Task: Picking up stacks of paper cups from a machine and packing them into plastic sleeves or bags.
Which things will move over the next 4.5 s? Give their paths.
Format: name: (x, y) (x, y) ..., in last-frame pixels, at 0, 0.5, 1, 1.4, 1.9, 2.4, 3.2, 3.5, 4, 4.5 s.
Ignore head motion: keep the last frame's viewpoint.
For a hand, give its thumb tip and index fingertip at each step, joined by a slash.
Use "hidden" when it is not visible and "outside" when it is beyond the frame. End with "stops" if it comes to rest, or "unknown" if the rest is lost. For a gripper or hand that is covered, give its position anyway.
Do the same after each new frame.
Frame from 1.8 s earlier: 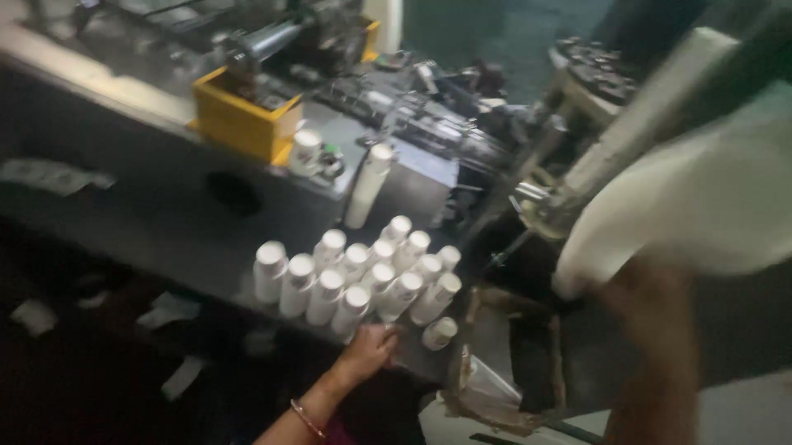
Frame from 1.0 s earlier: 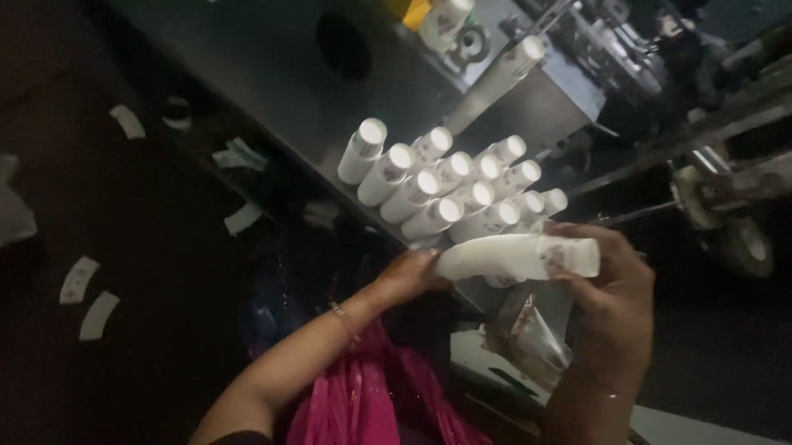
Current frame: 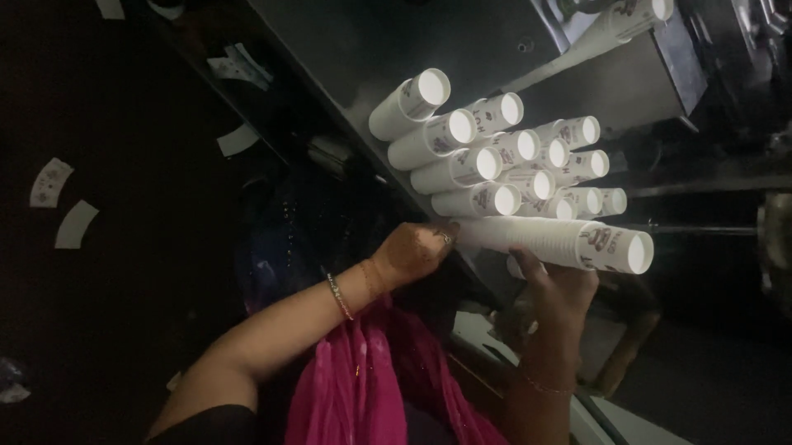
stack of white paper cups: (551, 242) (547, 242) (546, 245) (576, 244) (504, 266) (514, 256) (523, 246) stops
stack of white paper cups: hidden hidden hidden (472, 229) (502, 216) stops
few nested paper cups: hidden hidden hidden hidden hidden hidden (687, 188) (700, 3) (700, 14) (701, 27)
clear plastic sleeve: hidden hidden hidden hidden hidden hidden hidden hidden (578, 299) (596, 295)
left hand: (449, 242)/(454, 232) (449, 243)/(455, 234) (463, 253)/(486, 237) (465, 249)/(484, 236) (449, 256)/(467, 244) (471, 270)/(502, 259) (470, 279)/(504, 268) (453, 270)/(472, 264) (438, 260)/(453, 253) (500, 300)/(506, 292)
right hand: (519, 248)/(546, 228) (510, 246)/(537, 227) (511, 249)/(538, 231) (523, 245)/(554, 227) (475, 279)/(492, 260) (520, 281)/(534, 254) (653, 187)/(693, 174) (675, 5)/outside (623, 272)/(619, 265) (610, 312)/(612, 305)

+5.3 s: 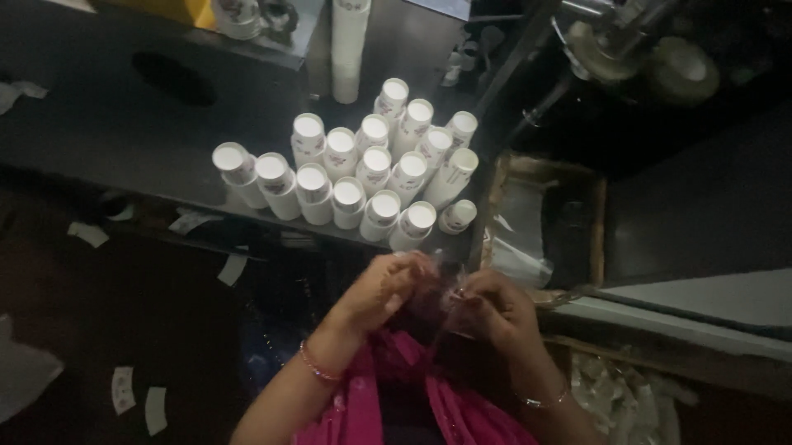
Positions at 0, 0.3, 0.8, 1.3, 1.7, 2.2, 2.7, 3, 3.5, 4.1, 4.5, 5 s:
stack of white paper cups: (413, 227) (413, 227) (413, 227) (413, 227) (413, 227) (413, 227) (413, 227) (413, 227) (413, 227) (402, 263) (412, 260) (393, 296)
clear plastic sleeve: (443, 300) (440, 300) (423, 309) (435, 307) (432, 310) (422, 328) (433, 329) (429, 322) (433, 266) (396, 278) (409, 264) (392, 303)
left hand: (409, 260)/(430, 271) (426, 276)/(422, 283) (427, 294)/(423, 292) (430, 297)/(428, 292) (429, 301)/(427, 291) (421, 306)/(428, 303) (401, 284)/(409, 274) (397, 294)/(407, 295) (388, 266)/(393, 259) (381, 253)/(379, 245) (391, 248)/(387, 247) (383, 258)/(384, 252)
right hand: (471, 299)/(467, 298) (522, 257)/(519, 254) (572, 224)/(576, 228) (578, 224)/(578, 239) (514, 252)/(515, 231) (443, 328)/(439, 326) (428, 285)/(419, 279) (439, 289)/(435, 300) (441, 230)/(439, 233) (428, 239)/(421, 238) (430, 248)/(424, 244) (415, 252)/(417, 245)

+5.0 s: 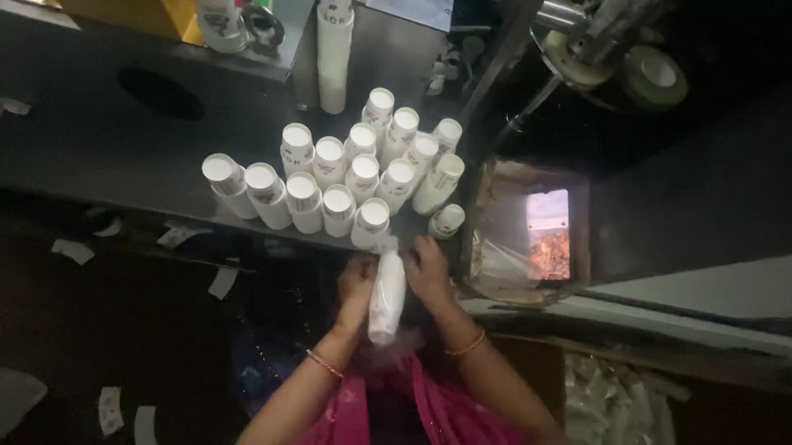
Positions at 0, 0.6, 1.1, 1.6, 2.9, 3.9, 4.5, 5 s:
stack of white paper cups: (387, 297) (403, 351) hidden hidden hidden hidden hidden hidden
stack of white paper cups: (438, 183) (438, 183) (438, 183) (438, 183) (438, 183) (438, 183) (386, 331) (481, 347)
clear plastic sleeve: (387, 303) (408, 342) hidden hidden hidden hidden hidden hidden
clear plastic sleeve: hidden hidden (495, 235) (499, 221) (455, 330) (484, 197) (383, 341) (443, 357)
left hand: (376, 258)/(378, 253) (432, 324)/(429, 303) (420, 287)/(423, 281) (407, 265)/(414, 264) (409, 296)/(425, 278) (382, 239)/(385, 233) (377, 255)/(377, 244) (461, 346)/(460, 323)
right hand: (408, 251)/(409, 244) (447, 291)/(449, 282) (546, 268)/(538, 264) (503, 211)/(501, 206) (442, 270)/(439, 257) (411, 226)/(412, 217) (391, 259)/(390, 249) (471, 368)/(473, 350)

